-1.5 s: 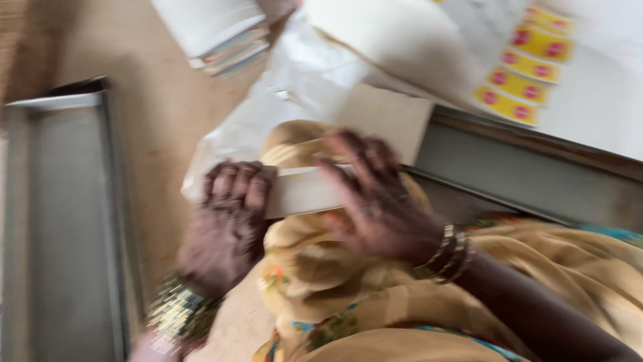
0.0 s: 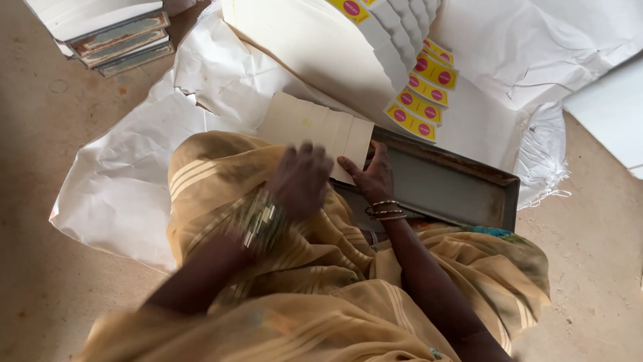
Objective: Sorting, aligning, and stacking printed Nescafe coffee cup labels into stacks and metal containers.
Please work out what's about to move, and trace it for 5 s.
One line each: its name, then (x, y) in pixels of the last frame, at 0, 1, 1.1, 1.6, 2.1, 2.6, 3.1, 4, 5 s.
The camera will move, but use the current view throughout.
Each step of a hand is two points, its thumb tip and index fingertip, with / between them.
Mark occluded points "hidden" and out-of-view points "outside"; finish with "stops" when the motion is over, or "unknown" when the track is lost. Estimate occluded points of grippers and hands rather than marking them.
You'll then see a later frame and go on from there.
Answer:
stack of yellow Nescafe cup labels: (356, 151) (355, 152) (356, 147) (369, 141) (385, 133) stops
left hand: (330, 181)/(326, 168) (352, 148)/(341, 115) (356, 154)/(346, 117) (362, 155)/(353, 115) (439, 32)/outside (434, 45)/(425, 3) (430, 44)/(422, 3) stops
right hand: (338, 161)/(370, 144) (342, 176)/(350, 158) (342, 179)/(349, 159) (346, 175)/(348, 160) (462, 51)/(466, 50) (438, 38)/(442, 56) (426, 42)/(432, 66) (444, 52)/(435, 70) (409, 60)/(418, 64)

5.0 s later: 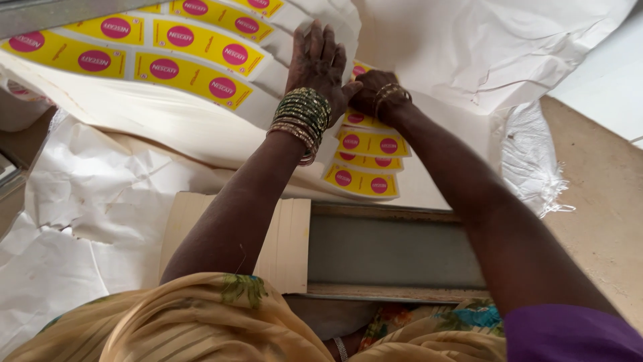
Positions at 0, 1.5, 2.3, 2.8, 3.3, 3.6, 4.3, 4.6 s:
stack of yellow Nescafe cup labels: (370, 106) (284, 267) (295, 271) (303, 267) (313, 256) (313, 250) (323, 252) (300, 214)
single white-backed cup label: hidden (437, 149) (437, 149) (437, 149) (468, 159) (488, 143) hidden hidden
left hand: (357, 83)/(336, 39) (283, 238)/(306, 234) (299, 243)/(317, 243) (308, 240)/(325, 242) (321, 231)/(335, 233) (312, 228)/(334, 222) (344, 259)/(340, 220) (323, 220)/(327, 210)
right hand: (346, 95)/(357, 98) (433, 136)/(433, 121) (440, 168)/(435, 127) (444, 177)/(459, 152) (455, 174)/(469, 163) (476, 134)/(479, 135) (377, 266)/(335, 252) (398, 185)/(390, 178)

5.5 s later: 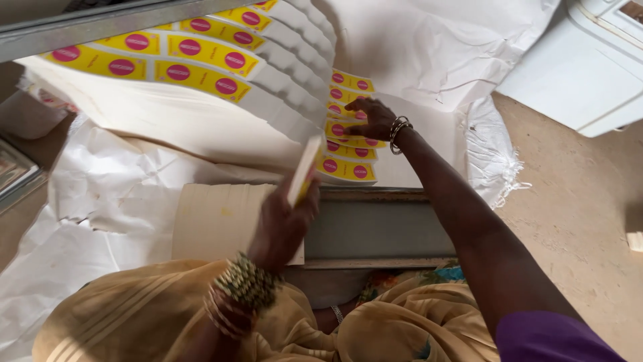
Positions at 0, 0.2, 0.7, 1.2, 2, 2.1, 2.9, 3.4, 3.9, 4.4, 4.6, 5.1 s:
stack of yellow Nescafe cup labels: (304, 171) (303, 85) (299, 92) (294, 92) (296, 224) (294, 230) outside outside outside outside outside outside
thin bunch of yellow Nescafe cup labels: (360, 121) (351, 120) (348, 129) (402, 133) (294, 222) (292, 229) hidden hidden hidden hidden hidden hidden
left hand: (317, 187)/(317, 184) (294, 117)/(283, 93) (286, 98)/(278, 75) (286, 96)/(283, 78) (299, 237)/(312, 229) (306, 239)/(314, 233) outside outside outside outside outside outside
right hand: (345, 131)/(348, 109) (343, 104)/(351, 121) (329, 116)/(343, 131) (401, 120)/(403, 116) (305, 183)/(302, 199) (302, 193)/(298, 196) outside outside outside outside outside outside

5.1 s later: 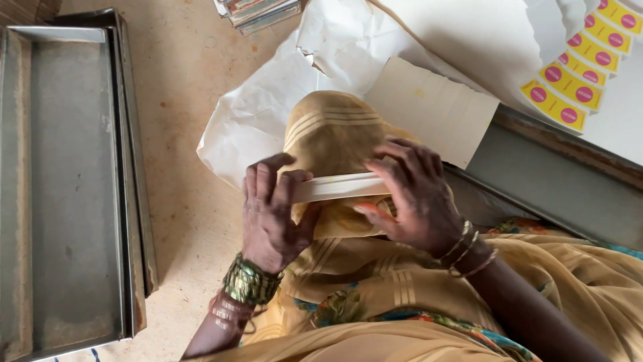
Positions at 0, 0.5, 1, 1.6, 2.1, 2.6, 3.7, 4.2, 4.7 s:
stack of yellow Nescafe cup labels: (340, 186) (334, 188) (341, 160) (334, 159) (323, 168) (330, 167) (329, 172) (348, 165) (364, 161)
left hand: (317, 202)/(304, 168) (313, 206)/(317, 165) (321, 180)/(295, 148) (323, 188)/(278, 143) (311, 191)/(298, 146) (321, 183)/(301, 145) (304, 183)/(311, 153) (338, 186)/(326, 151) (352, 173)/(369, 129)
right hand: (360, 207)/(372, 160) (359, 212)/(351, 150) (376, 179)/(388, 126) (363, 184)/(381, 119) (340, 194)/(342, 134) (339, 191)/(323, 153) (345, 190)/(332, 153) (377, 175)/(380, 149) (390, 183)/(398, 153)

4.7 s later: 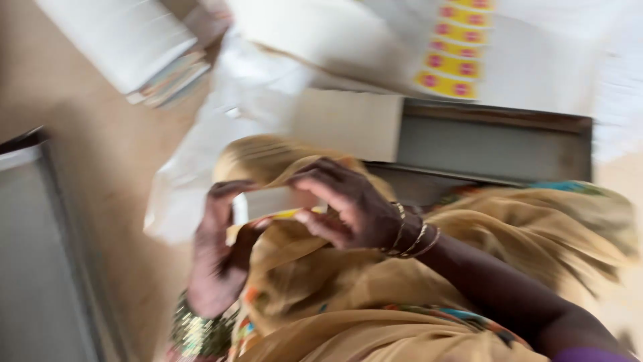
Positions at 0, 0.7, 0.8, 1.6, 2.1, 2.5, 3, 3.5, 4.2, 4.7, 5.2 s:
stack of yellow Nescafe cup labels: (275, 204) (426, 130) (421, 128) (413, 138) stops
thick stack of yellow Nescafe cup labels: hidden (475, 53) (475, 53) (475, 53) (468, 44) (461, 47) (455, 57) (525, 86) (342, 145) (230, 293) (267, 260)
left hand: (264, 221)/(253, 180) (332, 177)/(327, 140) (332, 177)/(325, 140) (431, 13)/outside outside (448, 1)/outside (440, 5)/outside (437, 4)/outside (330, 130)/(325, 120) (293, 224)/(279, 188) (250, 188)/(269, 183)
right hand: (297, 219)/(294, 190) (420, 132)/(436, 129) (416, 134)/(430, 125) (470, 43)/(472, 41) (453, 38)/(459, 52) (440, 38)/(459, 59) (437, 45)/(451, 56) (542, 60)/(539, 67) (358, 111)/(342, 111) (316, 207)/(302, 164) (352, 149)/(319, 139)

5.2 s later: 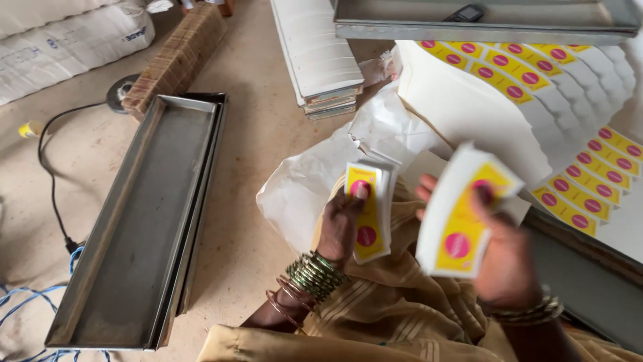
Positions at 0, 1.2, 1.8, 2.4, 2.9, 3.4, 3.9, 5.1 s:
thick stack of yellow Nescafe cup labels: (417, 211) (379, 224) (376, 231) (370, 233) (386, 215) (380, 208) (396, 210) (377, 209)
left hand: (363, 187)/(374, 192) (357, 240)/(355, 206) (357, 247)/(347, 207) (347, 237)/(358, 203) (365, 229)/(352, 188) (372, 233)/(336, 177) (379, 241)/(372, 188) (353, 217)/(352, 178)
right hand: (474, 188)/(445, 172) (395, 240)/(409, 198) (389, 248)/(411, 204) (386, 255)/(386, 201) (397, 234)/(414, 195) (396, 238)/(427, 186) (404, 238)/(428, 190) (393, 232)/(412, 177)

